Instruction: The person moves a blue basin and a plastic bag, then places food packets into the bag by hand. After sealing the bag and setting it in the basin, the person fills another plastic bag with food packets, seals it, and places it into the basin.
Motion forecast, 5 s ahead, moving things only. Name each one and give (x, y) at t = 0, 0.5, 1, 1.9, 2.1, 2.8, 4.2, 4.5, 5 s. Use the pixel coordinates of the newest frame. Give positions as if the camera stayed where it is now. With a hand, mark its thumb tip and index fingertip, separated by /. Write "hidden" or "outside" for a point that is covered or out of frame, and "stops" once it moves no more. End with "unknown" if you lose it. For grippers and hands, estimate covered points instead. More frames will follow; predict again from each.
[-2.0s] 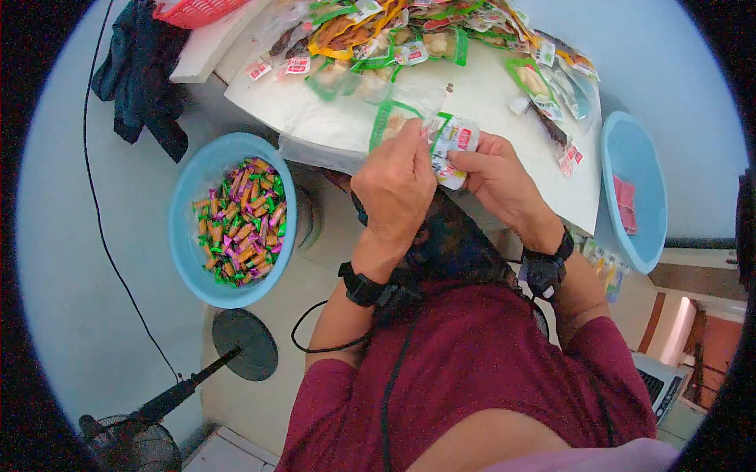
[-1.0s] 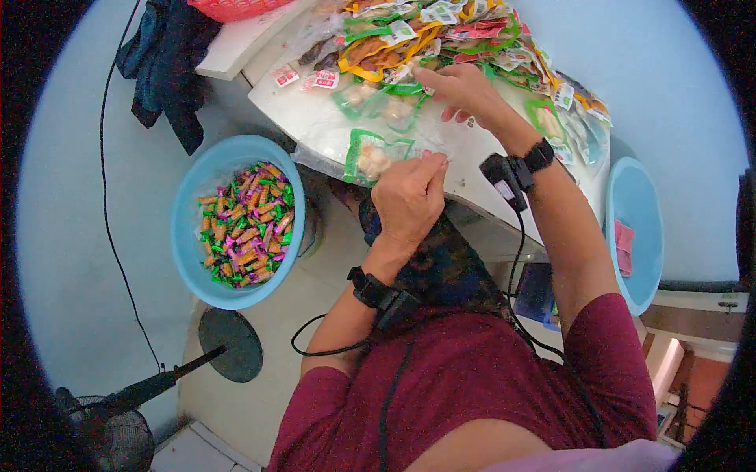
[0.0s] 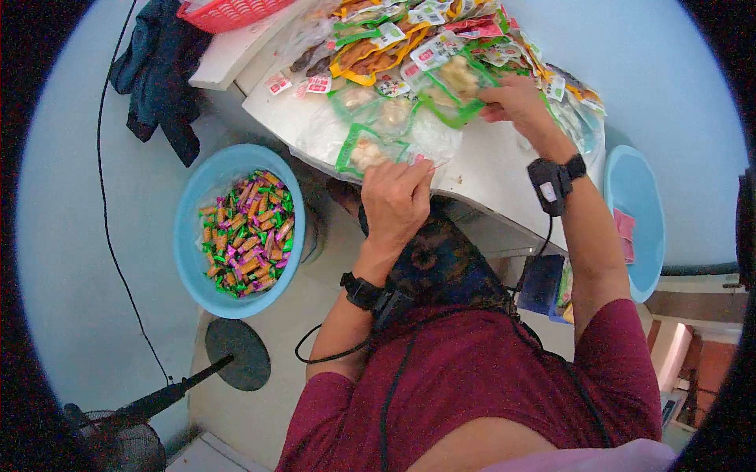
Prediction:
clear zip plastic bag: (378, 132) (379, 132) (383, 135) (405, 136) (415, 140) (395, 137) (391, 134) (390, 136) (381, 137)
green-edged food packet: (376, 153) (375, 154) (375, 151) (382, 148) (391, 150) (382, 151) (371, 151) (379, 151) (364, 147)
green-edged food packet: hidden hidden hidden (545, 162) (543, 164) (550, 174) (398, 119) (387, 121) (384, 122)
green-edged food packet: (451, 73) (484, 94) (512, 115) stops
light green food packet: (449, 106) hidden hidden (501, 140) stops
left hand: (428, 172)/(426, 164) (427, 173)/(424, 164) (424, 172)/(423, 165) (442, 143)/(440, 136) (445, 157)/(440, 144) (437, 165)/(439, 154) (437, 160)/(439, 146) (437, 161)/(436, 147) (444, 170)/(446, 154)
right hand: (479, 91)/(486, 99) (462, 91)/(441, 71) (444, 106)/(421, 95) (567, 172)/(566, 159) (561, 162)/(572, 143) (565, 176)/(563, 169) (424, 140)/(413, 135) (432, 165)/(432, 157) (413, 195)/(403, 175)

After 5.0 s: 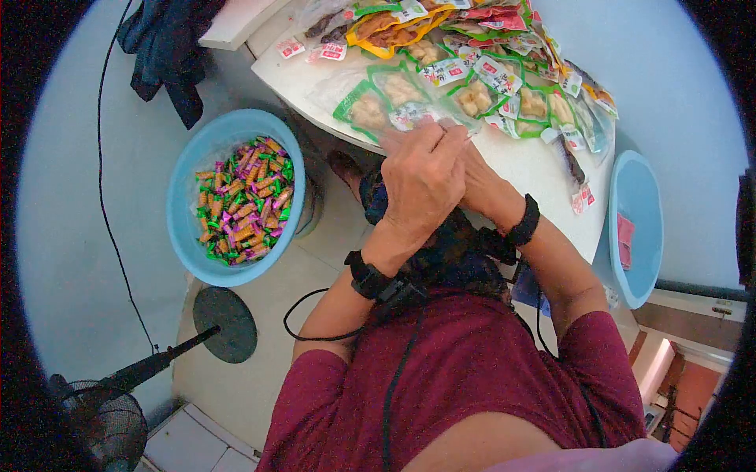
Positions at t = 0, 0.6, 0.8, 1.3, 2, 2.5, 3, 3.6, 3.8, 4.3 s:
clear zip plastic bag: (396, 106) (388, 103) (388, 103) (390, 102) (408, 103) (413, 109) (417, 112) (416, 115) (411, 109) (391, 109)
green-edged food packet: (378, 113) (355, 100) (355, 98) (357, 104) (368, 104) (374, 106) (378, 106) (379, 109) (371, 106) (342, 102)
green-edged food packet: (402, 91) (391, 80) (391, 80) (391, 81) (408, 88) (412, 89) (417, 88) (415, 90) (407, 83) (389, 80)
green-edged food packet: (482, 93) (482, 93) (482, 93) (482, 93) (482, 93) (479, 93) (525, 138) (486, 156) (440, 132) (369, 111)
left hand: (458, 146)/(462, 130) (453, 159)/(461, 139) (454, 159)/(460, 140) (446, 152)/(448, 135) (450, 154)/(451, 133) (442, 167)/(443, 148) (457, 151)/(457, 140) (468, 143)/(463, 135) (467, 143)/(462, 134) (444, 144)/(443, 130)
right hand: (422, 169)/(413, 148) (387, 150)/(366, 132) (387, 150)/(366, 131) (395, 138)/(381, 105) (443, 167)/(433, 152) (495, 73)/(512, 70) (554, 134)/(551, 117) (516, 172)/(505, 150) (480, 153)/(471, 136) (419, 143)/(404, 126)

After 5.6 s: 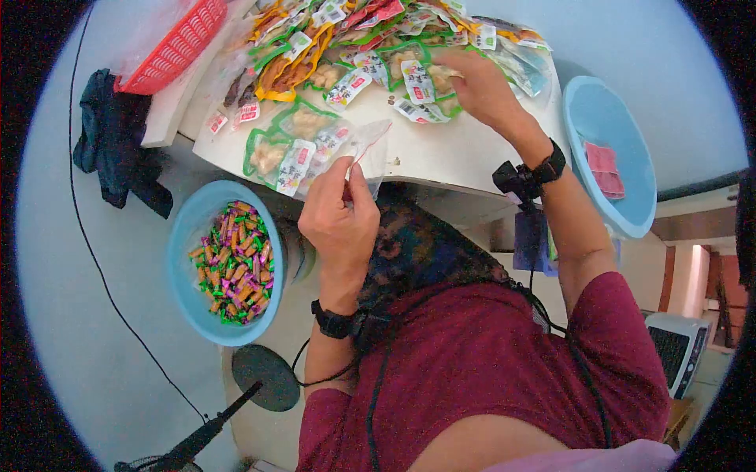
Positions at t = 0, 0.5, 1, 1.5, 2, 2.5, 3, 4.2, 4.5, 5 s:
clear zip plastic bag: (317, 144) (313, 146) (308, 152) (299, 156) (294, 156) (301, 151) (305, 154) (314, 155) (295, 138) (392, 124)
green-edged food packet: (313, 126) (312, 130) (305, 130) (299, 135) (277, 131) hidden hidden hidden hidden hidden
green-edged food packet: (279, 159) (277, 162) (270, 165) (260, 172) (247, 176) (246, 171) (253, 172) (271, 165) (306, 173) (411, 199)
green-edged food packet: (432, 80) (447, 100) (463, 125) (395, 160) (331, 144) (304, 132) (305, 127) (309, 128) (346, 133) (461, 159)
left hand: (355, 169)/(348, 158) (355, 165)/(353, 159) (349, 160)/(346, 154) (351, 165)/(346, 158) (355, 171)/(350, 161) (363, 176)/(357, 165) (369, 189)/(361, 174) (336, 231)/(339, 214) (253, 227)/(255, 201) (248, 158)/(245, 142)
right hand: (454, 81)/(431, 64) (434, 73)/(419, 70) (494, 116)/(482, 97) (421, 164)/(402, 149) (369, 154)/(350, 147) (334, 135)/(332, 140) (336, 140)/(335, 141) (400, 135)/(389, 127) (365, 83)/(361, 76) (454, 12)/(455, 41)

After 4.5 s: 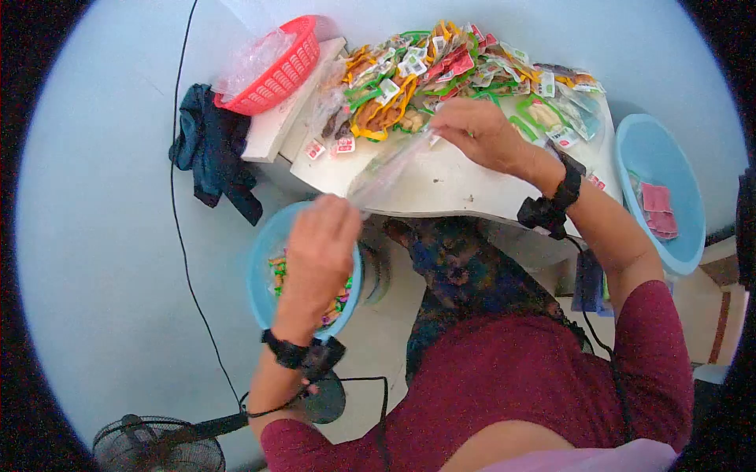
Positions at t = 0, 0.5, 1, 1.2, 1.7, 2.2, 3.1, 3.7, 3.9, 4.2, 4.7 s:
clear zip plastic bag: (387, 168) (499, 148) (518, 123) (520, 120) (529, 128) (534, 129) (490, 133) (496, 146) (515, 150) (508, 159) (514, 178)
green-edged food packet: (393, 194) (467, 215) (470, 179) (472, 178) (477, 183) (478, 181) (465, 183) hidden hidden hidden hidden
green-edged food packet: (427, 169) (507, 187) (505, 159) (505, 156) (508, 157) (512, 158) (497, 160) hidden hidden hidden hidden
left hand: (348, 230)/(353, 210) (356, 175)/(355, 164) (382, 144)/(381, 131) (383, 138)/(382, 122) (457, 131)/(440, 101) (460, 120)/(455, 118) (397, 150)/(392, 142) (454, 144)/(444, 126) (466, 148)/(460, 142) (453, 142)/(447, 144) (456, 163)/(456, 166)
right hand: (442, 129)/(438, 124) (496, 77)/(501, 98) (525, 82)/(516, 98) (527, 80)/(516, 94) (529, 83)/(516, 99) (522, 96)/(512, 102) (514, 101)/(508, 106) (505, 115)/(501, 118) (507, 134)/(503, 116) (497, 199)/(490, 175) (504, 194)/(505, 141)

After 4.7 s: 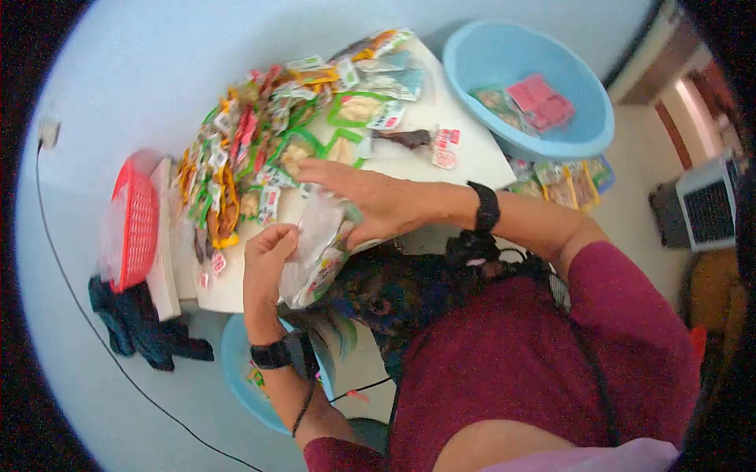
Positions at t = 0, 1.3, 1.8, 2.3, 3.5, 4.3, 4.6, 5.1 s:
clear zip plastic bag: (319, 248) (525, 59) (514, 81) (513, 81) (508, 88) stops
crumpled clear plastic bag: hidden hidden hidden hidden (165, 269) (167, 265) (164, 269) (132, 273)
left hand: (293, 232)/(298, 232) (290, 219)/(309, 238) (292, 221)/(306, 238) (293, 222)/(307, 237) (229, 264)/(241, 265) (175, 269)/(177, 271) (160, 270)/(163, 267) (134, 287)/(137, 279)
right hand: (342, 242)/(304, 198) (538, 55)/(533, 51) (524, 69)/(524, 65) (521, 75)/(520, 72) (356, 168)/(369, 166) (354, 204)/(362, 201) (355, 203)/(362, 199) (357, 199)/(362, 193)

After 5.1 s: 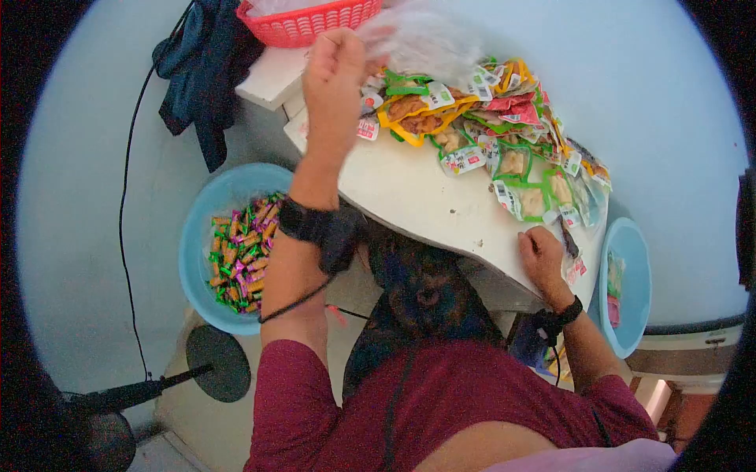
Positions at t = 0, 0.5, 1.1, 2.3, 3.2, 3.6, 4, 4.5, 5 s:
crumpled clear plastic bag: (423, 45) (449, 205) (422, 273) (430, 279) (447, 289) (426, 263) (447, 242) (448, 234) (458, 226)
left hand: (358, 42)/(367, 43) (402, 230)/(404, 216) (380, 282)/(388, 277) (376, 290)/(398, 293) (373, 283)/(378, 247) (351, 277)/(344, 235) (358, 269)/(347, 227) (391, 257)/(375, 244) (377, 244)/(384, 244)
right hand: (522, 237)/(526, 238) (475, 201)/(458, 197) (464, 219)/(456, 223) (472, 249)/(464, 240) (503, 218)/(491, 222) (478, 249)/(475, 252) (501, 226)/(494, 232) stops

